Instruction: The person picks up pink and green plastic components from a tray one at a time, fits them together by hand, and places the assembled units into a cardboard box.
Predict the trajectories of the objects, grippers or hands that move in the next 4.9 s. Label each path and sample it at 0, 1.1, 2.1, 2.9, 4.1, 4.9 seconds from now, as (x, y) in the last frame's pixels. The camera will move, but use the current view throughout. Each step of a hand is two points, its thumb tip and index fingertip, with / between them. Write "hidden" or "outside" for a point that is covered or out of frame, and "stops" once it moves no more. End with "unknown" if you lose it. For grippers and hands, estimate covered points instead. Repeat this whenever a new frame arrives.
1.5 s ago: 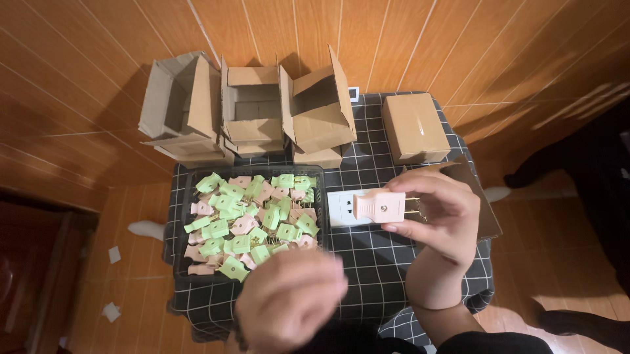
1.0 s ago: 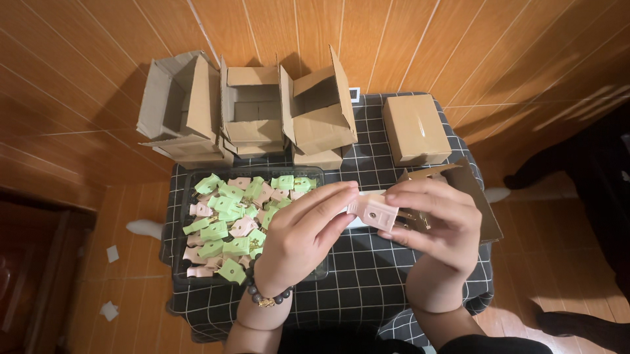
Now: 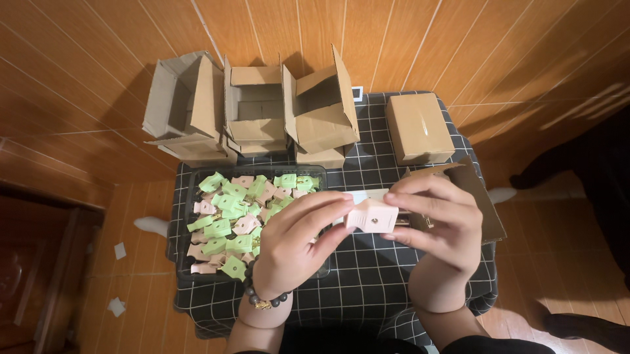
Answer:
left hand: (350, 222)/(350, 203) (361, 214)/(359, 191) (364, 227)/(362, 198) (368, 235)/(367, 192) (358, 251)/(347, 213) (356, 233)/(348, 202)
right hand: (386, 235)/(392, 200) (377, 239)/(379, 205) (367, 251)/(375, 215) (374, 240)/(404, 205) (386, 249)/(383, 206) (387, 232)/(380, 190)

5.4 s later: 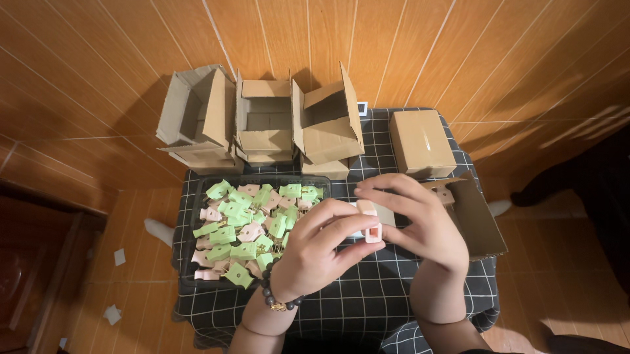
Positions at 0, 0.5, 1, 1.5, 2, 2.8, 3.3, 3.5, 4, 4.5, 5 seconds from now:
pink plastic electrical plug: (369, 220) (384, 225) (374, 224) (388, 251) (352, 216) (360, 209) (364, 205) (371, 212) hidden hidden hidden
left hand: (377, 240)/(371, 222) (368, 243)/(356, 214) (354, 223)/(359, 201) (369, 253)/(373, 228) (349, 224)/(354, 205) (353, 215)/(350, 216) (367, 215)/(370, 201) (365, 214)/(379, 214) (377, 225)/(376, 223) (382, 208)/(378, 214) (375, 220)/(373, 211)
right hand: (369, 224)/(357, 197) (399, 247)/(395, 215) (379, 249)/(386, 224) (384, 268)/(398, 239) (359, 237)/(371, 205) (354, 257)/(364, 220) (355, 258)/(364, 222) (358, 259)/(364, 224) (356, 260)/(363, 227) stops

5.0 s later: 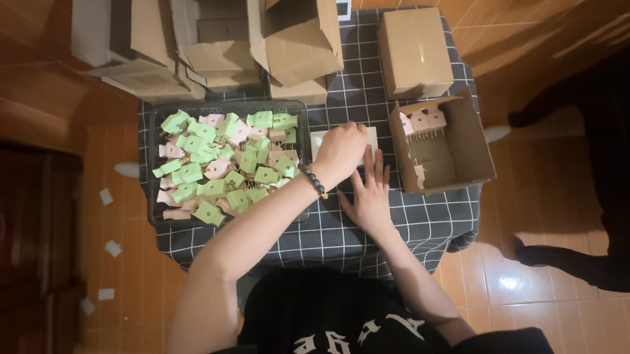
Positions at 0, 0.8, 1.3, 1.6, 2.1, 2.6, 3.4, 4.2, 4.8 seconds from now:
pink plastic electrical plug: hidden (366, 208) (441, 156) (435, 173) (433, 178) (423, 191) hidden hidden hidden
pink plastic electrical plug: (239, 132) (239, 132) (239, 132) (239, 132) (239, 132) (253, 145) (296, 185) (329, 163) (329, 167)
left hand: (359, 152)/(357, 142) (348, 231)/(348, 202) (277, 260)/(279, 244) (276, 259)/(280, 249) (263, 254)/(264, 241) (234, 143)/(246, 145) (276, 193)/(287, 180) (305, 174)/(302, 154) (303, 178)/(302, 155)
right hand: (340, 196)/(348, 164) (366, 221)/(370, 209) (446, 157)/(446, 146) (440, 171)/(443, 163) (433, 175)/(431, 161) (443, 207)/(445, 189) (359, 228)/(363, 161) (356, 160)/(349, 126) (344, 182)/(354, 147)

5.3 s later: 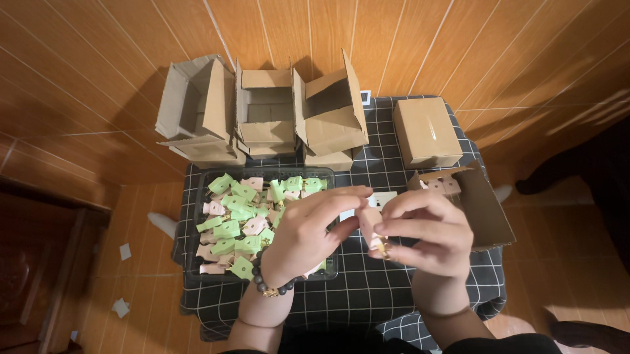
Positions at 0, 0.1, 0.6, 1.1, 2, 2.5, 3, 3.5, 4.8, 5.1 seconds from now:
pink plastic electrical plug: (371, 227) (371, 222) (378, 220) (373, 223) (371, 224) (371, 216) (369, 214) (369, 208) (374, 218) (371, 218)
left hand: (363, 218)/(368, 203) (361, 215)/(363, 202) (363, 241)/(352, 206) (357, 216)/(358, 200) (374, 238)/(368, 201) (371, 227)/(370, 201) (364, 239)/(347, 194) (362, 216)/(360, 186) (358, 231)/(357, 201) (362, 223)/(363, 196)
right hand: (380, 247)/(381, 229) (380, 242)/(380, 227) (397, 242)/(395, 205) (380, 246)/(386, 215) (372, 230)/(371, 197) (380, 234)/(383, 208) (389, 226)/(389, 202) (378, 233)/(386, 212) (389, 226)/(395, 210) (384, 236)/(390, 224)

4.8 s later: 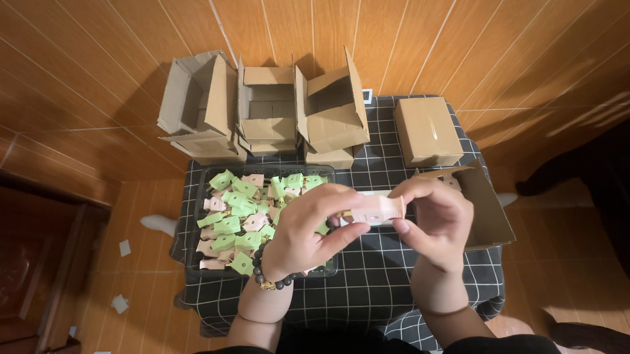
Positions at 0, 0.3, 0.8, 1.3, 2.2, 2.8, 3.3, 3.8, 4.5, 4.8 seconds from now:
left hand: (361, 223)/(361, 192) (366, 215)/(367, 187) (361, 212)/(356, 184) (366, 227)/(368, 187) (373, 219)/(362, 186) (376, 214)/(374, 187) (373, 216)/(378, 188) (359, 222)/(373, 182) (368, 209)/(371, 179) (362, 214)/(371, 178)
right hand: (392, 219)/(398, 203) (387, 228)/(393, 217) (400, 207)/(388, 220) (403, 214)/(394, 225) (400, 207)/(393, 217) (385, 229)/(387, 224) (380, 233)/(376, 205) (389, 225)/(399, 212) (389, 218)/(387, 227) (406, 213)/(400, 234)

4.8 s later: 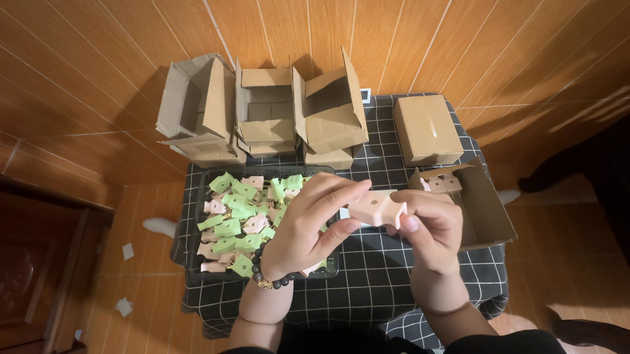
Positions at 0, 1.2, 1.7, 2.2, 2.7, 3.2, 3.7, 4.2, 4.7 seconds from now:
pink plastic electrical plug: (377, 209) (363, 209) (358, 202) (360, 187) (369, 210) (356, 211) (357, 205) (358, 199) (359, 193)
left hand: (360, 219)/(368, 183) (361, 224)/(354, 196) (364, 209)/(360, 184) (358, 191)/(355, 166) (367, 231)/(363, 185) (355, 226)/(353, 208) (361, 206)/(350, 198) (363, 205)/(359, 203) (362, 204)/(356, 198)
right hand: (404, 218)/(399, 238) (379, 197)/(369, 212) (365, 184)/(365, 192) (368, 204)/(369, 171) (384, 228)/(382, 192) (354, 259)/(357, 227) (352, 261)/(353, 231) stops

